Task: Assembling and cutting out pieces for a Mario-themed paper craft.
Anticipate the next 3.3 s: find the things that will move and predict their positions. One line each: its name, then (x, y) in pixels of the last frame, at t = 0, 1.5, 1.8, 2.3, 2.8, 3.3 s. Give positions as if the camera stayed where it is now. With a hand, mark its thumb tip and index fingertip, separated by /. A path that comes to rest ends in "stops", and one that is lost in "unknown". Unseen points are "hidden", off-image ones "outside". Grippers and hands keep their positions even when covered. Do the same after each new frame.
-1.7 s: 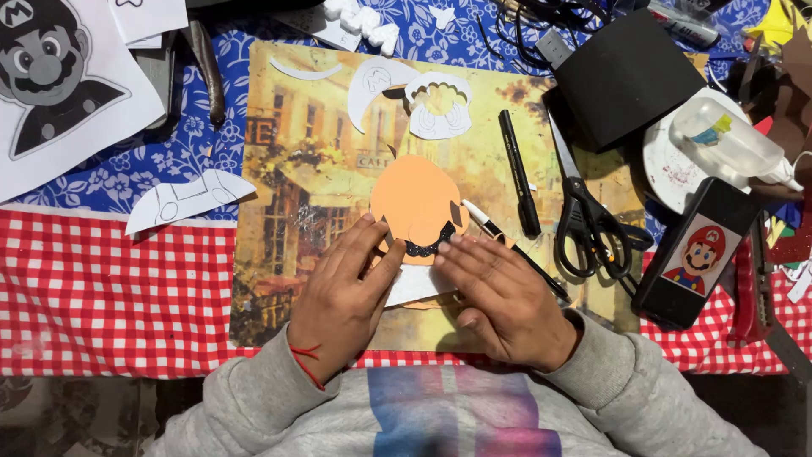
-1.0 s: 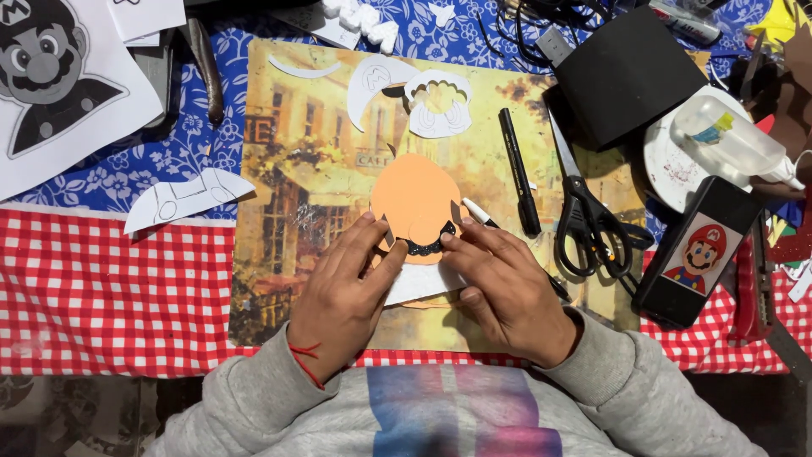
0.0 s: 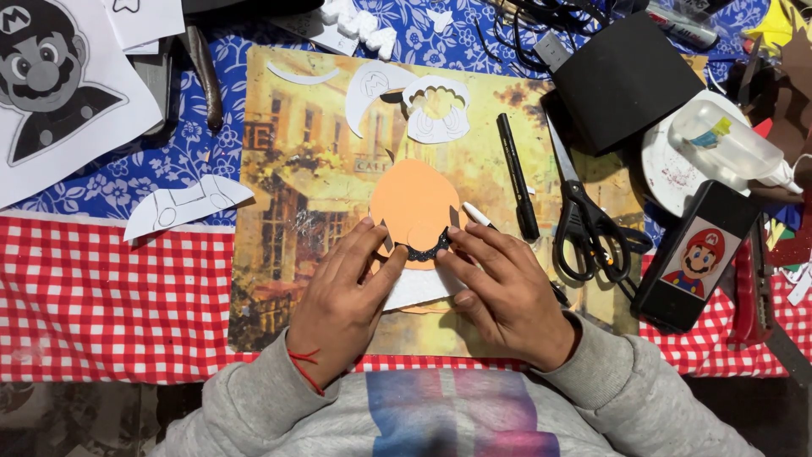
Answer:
black glitter mustache cutout: (422, 255) (418, 254) (417, 254) (428, 258) (434, 257) (440, 238)
left hand: (380, 279)/(401, 248) (382, 280)/(401, 247) (384, 280)/(402, 247) (367, 280)/(360, 249) (394, 283)/(402, 264) (413, 268)/(412, 258)
right hand: (454, 290)/(446, 252) (452, 304)/(437, 248) (445, 305)/(433, 255) (581, 279)/(584, 268) (595, 296)/(599, 283) (618, 302)/(623, 293)

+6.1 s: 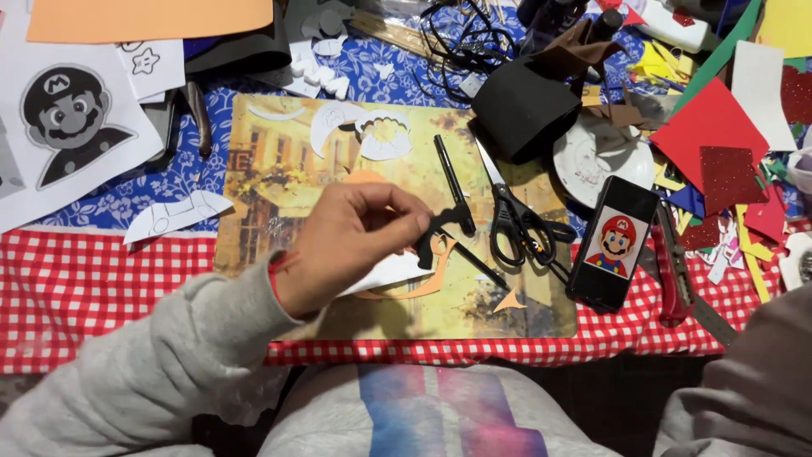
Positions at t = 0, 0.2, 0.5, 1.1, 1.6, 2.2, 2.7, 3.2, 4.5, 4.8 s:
black glitter mustache cutout: (435, 225) (437, 271) (424, 296) (423, 310) (421, 309) (423, 300) (421, 294) (412, 286) (405, 283) (406, 290)
clear glue bottle: hidden (739, 257) (620, 316) (567, 331) (574, 331) (545, 342) (536, 357) (534, 362) (524, 345) (602, 312)
left hand: (422, 224)/(428, 225) (421, 272)/(425, 273) (412, 298)/(412, 303) (414, 307)/(412, 319) (412, 303)/(408, 317) (414, 295)/(411, 308) (409, 289)/(412, 302) (402, 284)/(405, 298) (394, 278)/(399, 287) (399, 286)/(402, 295)

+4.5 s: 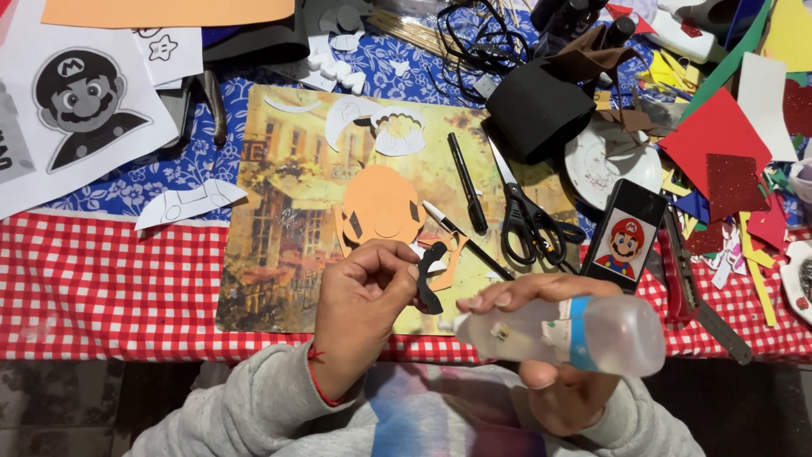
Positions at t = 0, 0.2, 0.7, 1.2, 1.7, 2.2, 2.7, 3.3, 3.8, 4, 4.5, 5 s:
black glitter mustache cutout: (424, 274) (425, 281) (405, 271) (370, 260) (362, 264) (355, 269) (354, 269) (354, 269) (357, 267) (358, 268) (346, 266) (343, 262)
clear glue bottle: (558, 334) (640, 302) (559, 262) (539, 159) (522, 74) outside outside (400, 1) (414, 40) (414, 40) (412, 15) (465, 53)
curled black foam sheet: (539, 112) (539, 112) (539, 112) (539, 112) (539, 112) (539, 112) (539, 112) (539, 112) (468, 101) (522, 50) (554, 100) (554, 100)
left hand: (412, 268)/(416, 278) (417, 277)/(420, 286) (395, 270)/(396, 280) (361, 259)/(362, 266) (351, 264)/(354, 271) (344, 271)/(346, 278) (344, 270)/(345, 277) (344, 270)/(346, 275) (346, 269)/(345, 276) (349, 268)/(349, 275) (337, 265)/(340, 272) (333, 262)/(334, 270)
right hand: (543, 373)/(559, 290) (636, 347)/(602, 263) (573, 247)/(579, 199) unknown

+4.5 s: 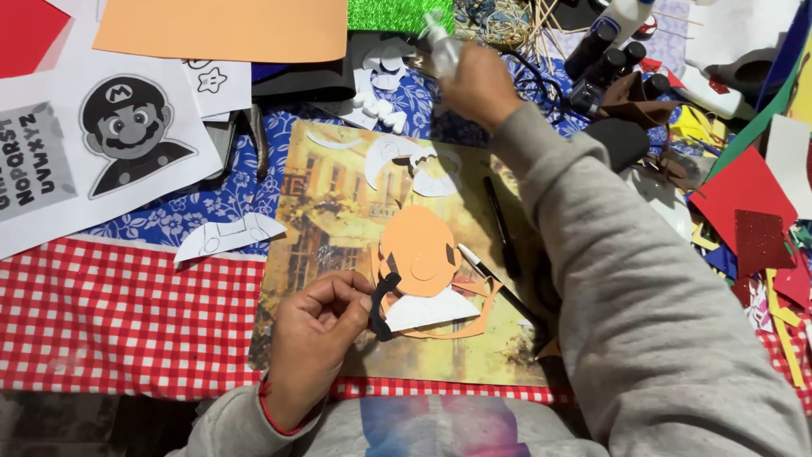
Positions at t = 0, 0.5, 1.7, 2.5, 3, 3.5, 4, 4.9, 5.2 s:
black glitter mustache cutout: (377, 302) (375, 299) (440, 310) (449, 307) (435, 299) (433, 295) stops
clear glue bottle: (443, 51) (496, 93) (477, 108) stops
left hand: (368, 301)/(371, 308) (366, 299)/(366, 307) (432, 356)/(442, 327) (419, 340)/(425, 322) (408, 296)/(419, 272) (412, 298)/(425, 273) (412, 300)/(423, 277) (406, 301)/(412, 292) (407, 301)/(412, 291)
right hand: (447, 78)/(463, 58) (484, 106)/(498, 65) (490, 283)/(485, 290) (469, 293)/(467, 300) (459, 284)/(457, 293) (454, 280)/(460, 291) (451, 278)/(463, 285) (451, 279)/(463, 284) (462, 268)/(472, 275)

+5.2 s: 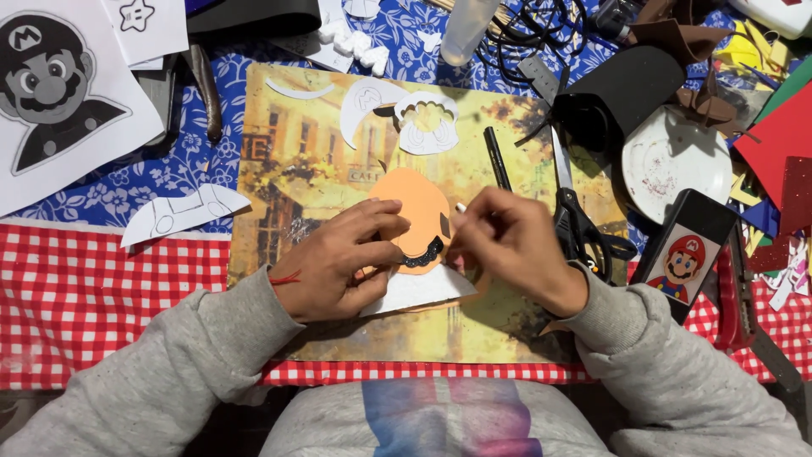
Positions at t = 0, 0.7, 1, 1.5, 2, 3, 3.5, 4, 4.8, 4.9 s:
black glitter mustache cutout: (419, 260) (408, 261) (398, 258) (400, 262) (414, 264) (414, 266) (419, 265) (419, 264) (412, 266) (413, 266)
left hand: (386, 272)/(392, 262) (381, 269)/(396, 243) (377, 265)/(400, 226) (374, 276)/(386, 265) (378, 280)/(389, 267) (379, 282)/(393, 267) (383, 282)/(401, 261) (402, 269)/(401, 253) stops
right hand: (451, 232)/(464, 238) (457, 280)/(430, 264) (440, 290)/(412, 263) (438, 291)/(413, 265) (444, 264)/(428, 246) (452, 262)/(442, 248) (456, 260)/(444, 246) (454, 264)/(442, 252) (439, 296)/(419, 269) (440, 297)/(420, 271)

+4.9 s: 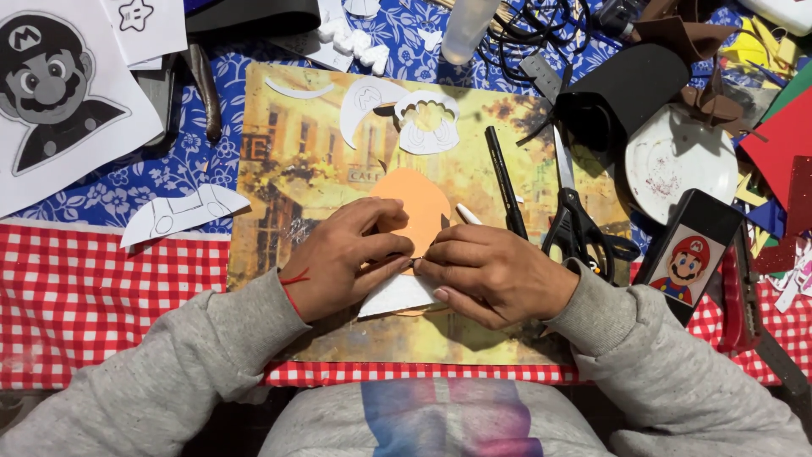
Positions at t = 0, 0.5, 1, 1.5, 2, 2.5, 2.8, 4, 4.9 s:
black glitter mustache cutout: (415, 263) (422, 262) (423, 261) (417, 262) (416, 264) (408, 271) (406, 270) (437, 263) (421, 271)
left hand: (402, 264)/(404, 248) (403, 266)/(406, 250) (403, 265)/(406, 248) (395, 253)/(399, 233) (379, 252)/(396, 234) (377, 245)/(396, 229) (376, 247)/(397, 231) (413, 308)/(426, 272) (386, 248)/(384, 234)
right hand: (442, 294)/(422, 268) (468, 264)/(446, 251) (465, 261)/(445, 251) (462, 258)/(444, 248) (448, 302)/(425, 277) (434, 314)/(425, 268) (432, 315)/(420, 269) (445, 264)/(430, 239) (501, 284)/(481, 258)

